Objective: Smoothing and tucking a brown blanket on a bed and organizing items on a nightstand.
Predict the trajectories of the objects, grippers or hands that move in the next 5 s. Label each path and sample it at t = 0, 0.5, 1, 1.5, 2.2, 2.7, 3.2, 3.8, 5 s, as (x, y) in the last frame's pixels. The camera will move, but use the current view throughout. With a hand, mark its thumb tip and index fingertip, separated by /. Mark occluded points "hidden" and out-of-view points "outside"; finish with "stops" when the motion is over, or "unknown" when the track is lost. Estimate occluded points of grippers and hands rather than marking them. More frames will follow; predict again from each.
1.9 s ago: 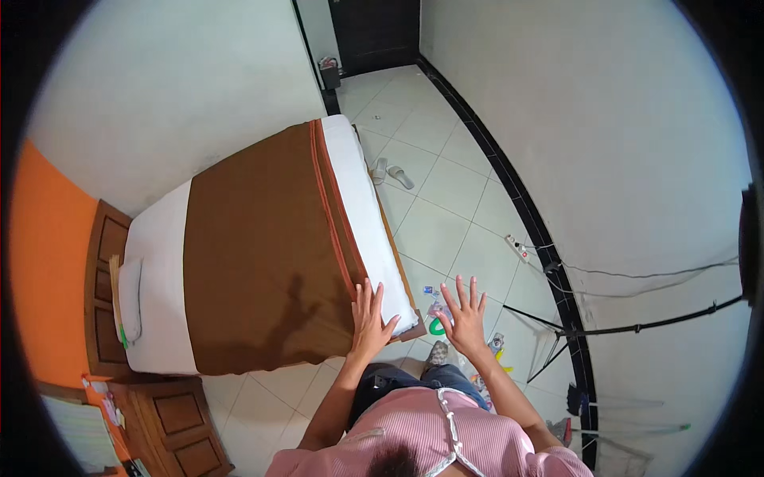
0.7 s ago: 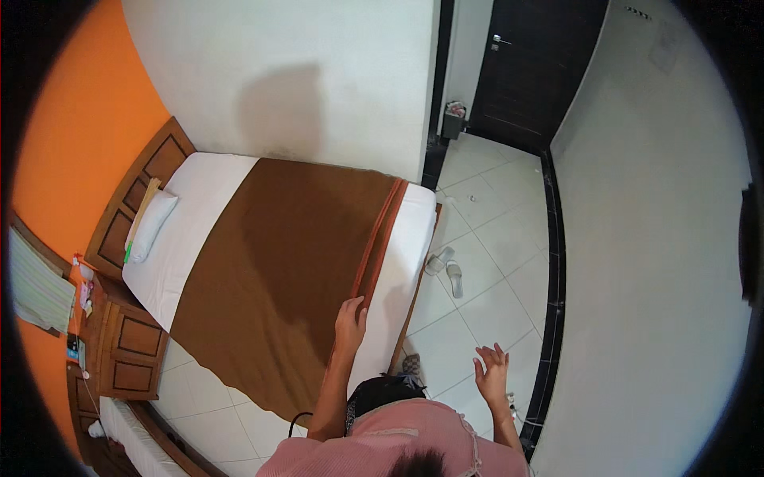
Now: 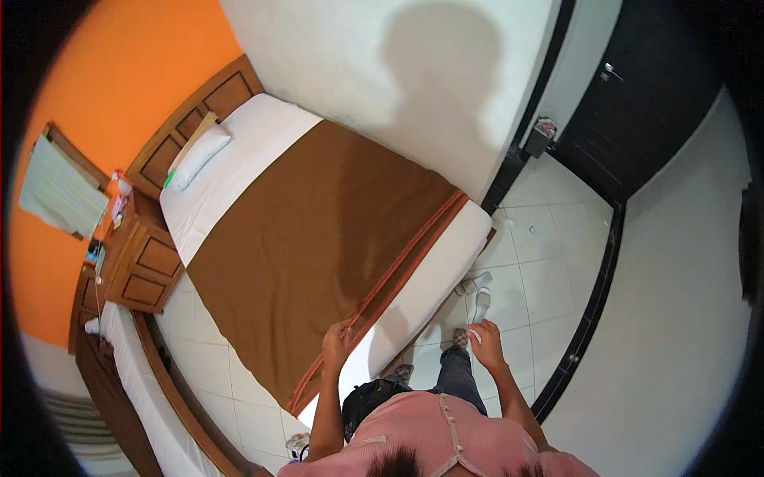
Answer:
brown blanket with orange trim: (308, 244) (308, 244) (308, 244) (320, 233) (320, 227) (324, 229) (325, 225) (309, 234) (296, 243)
left hand: (349, 330)/(348, 324) (391, 336)/(389, 330) (359, 315)/(351, 307) (352, 313)/(349, 311) (356, 316)/(352, 316) (353, 318)/(352, 316) (355, 317)/(354, 316) (358, 326)/(355, 323) (320, 355)/(315, 352)
right hand: (469, 334)/(469, 328) (472, 283)/(470, 276) (429, 237)/(422, 232) (419, 228)/(416, 224) (435, 207)/(432, 202) (461, 193)/(460, 192) (468, 193)/(465, 190) (469, 191)/(468, 189) (465, 187)/(461, 182)

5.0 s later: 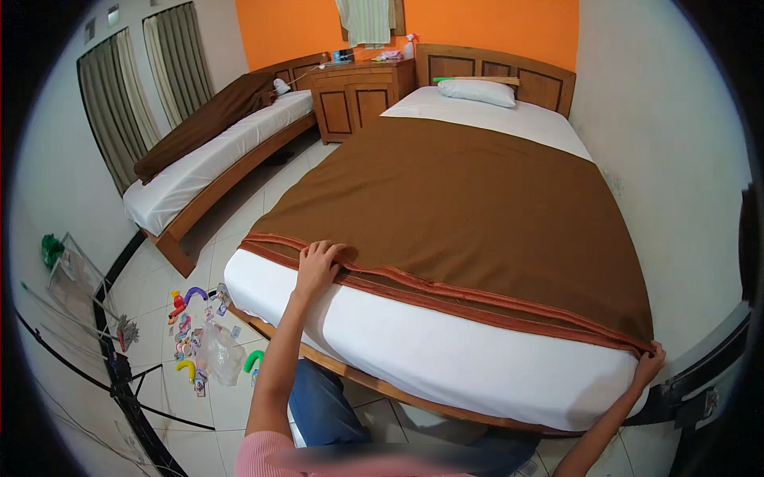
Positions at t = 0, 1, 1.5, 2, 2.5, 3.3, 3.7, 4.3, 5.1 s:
brown blanket with orange trim: (472, 209) (448, 196) (446, 192) (441, 197) (437, 200) (490, 210) (500, 214) (536, 228) (530, 231)
left hand: (339, 262)/(341, 251) (283, 251)/(288, 233) (273, 245)/(280, 234) (254, 243)/(261, 235) (229, 246)/(232, 242) (402, 275)/(410, 258) (429, 289)/(438, 282) (450, 307)/(450, 302) (441, 309)/(450, 297)
right hand: (650, 353)/(653, 344) (623, 338)/(625, 320) (649, 341)/(653, 331) (633, 337)/(636, 325) (646, 344)/(649, 334) (632, 352)/(637, 344) (627, 345)/(631, 337) (648, 349)/(652, 345) (646, 365)/(647, 350)

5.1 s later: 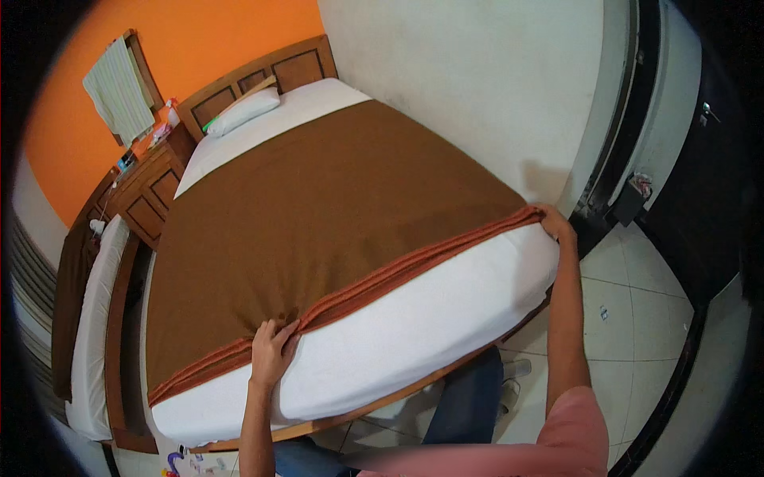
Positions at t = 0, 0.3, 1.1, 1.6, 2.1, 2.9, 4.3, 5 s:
brown blanket with orange trim: (328, 212) (334, 214) (293, 233) (289, 240) (279, 254) (280, 246) (305, 238) (312, 242)
left hand: (302, 336)/(300, 321) (292, 332)/(291, 326) (312, 353)/(309, 346) (323, 376)/(322, 370) (255, 389)/(228, 358) (190, 392)/(189, 388) (148, 403)/(151, 404) (153, 421)/(153, 422)
right hand: (546, 221)/(536, 209) (558, 211)/(554, 204) (591, 235)/(591, 229) (594, 245)/(593, 240) (533, 229)/(533, 213) (296, 375)/(298, 371) (304, 377)/(299, 367) (298, 393)/(294, 387)

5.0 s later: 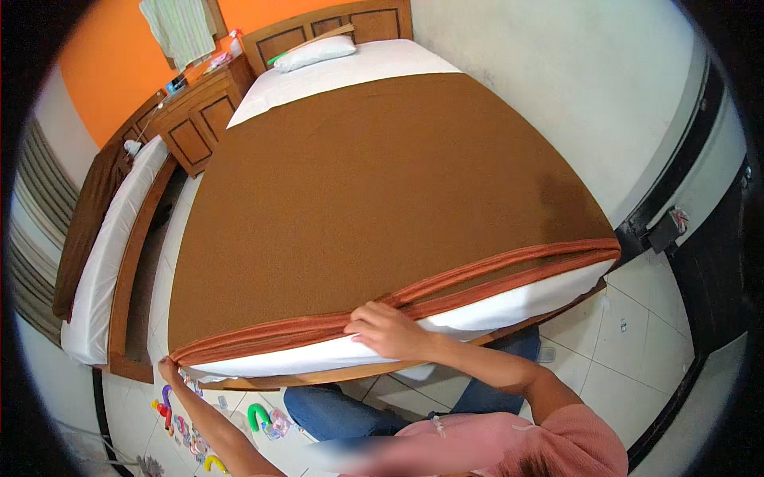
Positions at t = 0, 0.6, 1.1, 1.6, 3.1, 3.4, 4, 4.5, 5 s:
brown blanket with orange trim: (376, 191) (383, 190) (397, 186) (406, 188) (399, 182) (369, 192) stops
left hand: (165, 353)/(165, 355) (290, 332)/(291, 317) (282, 344)/(278, 338) (380, 327)/(374, 313) (399, 324)/(391, 318) (377, 315)/(372, 301) (331, 280)/(310, 254) (332, 279)/(308, 256) (247, 336)/(207, 292)
right hand: (363, 337)/(360, 329) (546, 260)/(542, 248) (561, 285)/(562, 279) (606, 263)/(602, 247) (635, 247)/(635, 245) (628, 268)/(633, 257) (436, 272)/(439, 232) (447, 276)/(452, 238) (334, 306)/(337, 243)

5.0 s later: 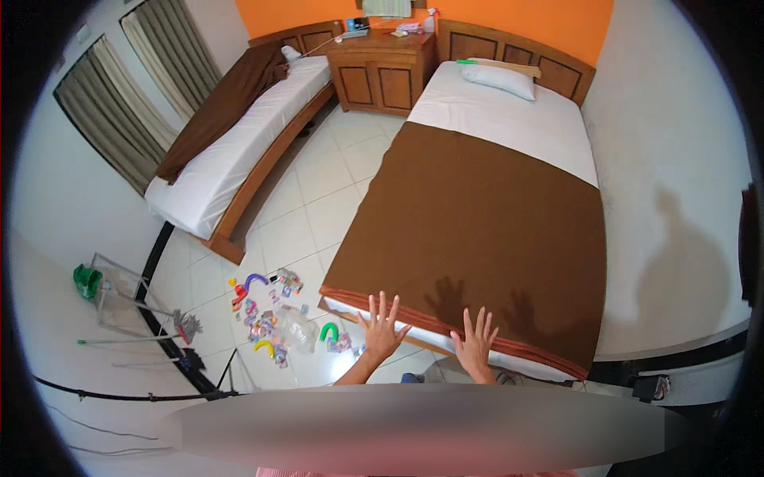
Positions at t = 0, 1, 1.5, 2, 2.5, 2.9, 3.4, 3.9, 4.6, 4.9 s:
brown blanket with orange trim: (483, 238) (483, 238) (483, 238) (483, 238) (483, 238) (483, 238) (483, 238) (486, 243) (480, 241) (470, 231)
left hand: (410, 328)/(397, 298) (276, 291)/(254, 259) (240, 244)/(223, 215) (269, 149)/(264, 127) (322, 118)/(326, 103) (356, 112)/(364, 104) (396, 122)/(402, 119) (409, 143)/(415, 140) (407, 139)/(408, 140) (402, 133)/(407, 135)
right hand: (454, 335)/(469, 311) (325, 276)/(341, 248) (315, 236)/(332, 215) (328, 155)/(346, 140) (346, 151)/(365, 148) (362, 138)/(380, 142) (390, 138)/(404, 146) (377, 138)/(388, 146) (345, 129)/(352, 140) (351, 127)/(356, 138)

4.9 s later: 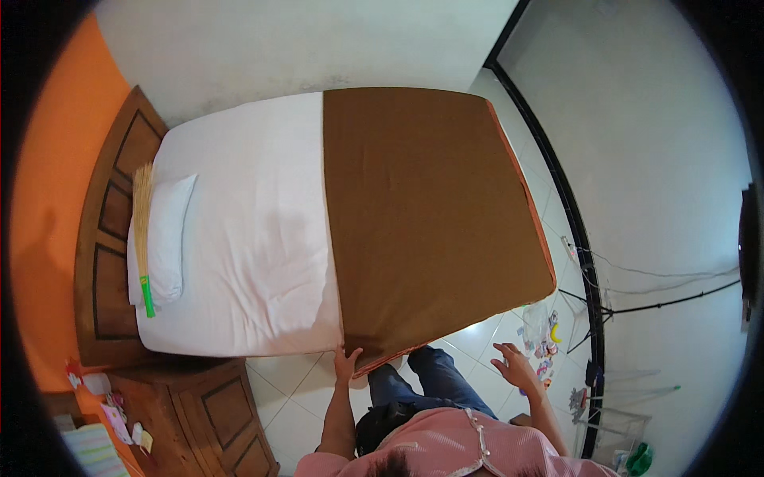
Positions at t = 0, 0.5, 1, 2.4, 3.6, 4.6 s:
brown blanket with orange trim: (430, 217) (418, 213) (429, 198) stops
left hand: (357, 349)/(347, 343) (346, 356)/(340, 355) (335, 363)/(327, 354) (242, 362)/(233, 356) (202, 299)/(206, 306) (178, 311)/(168, 313)
right hand: (491, 363)/(495, 346) (472, 375)/(473, 360) (464, 372)/(463, 356) (357, 319)/(355, 298) (250, 319)/(249, 308) (245, 315)/(246, 303)

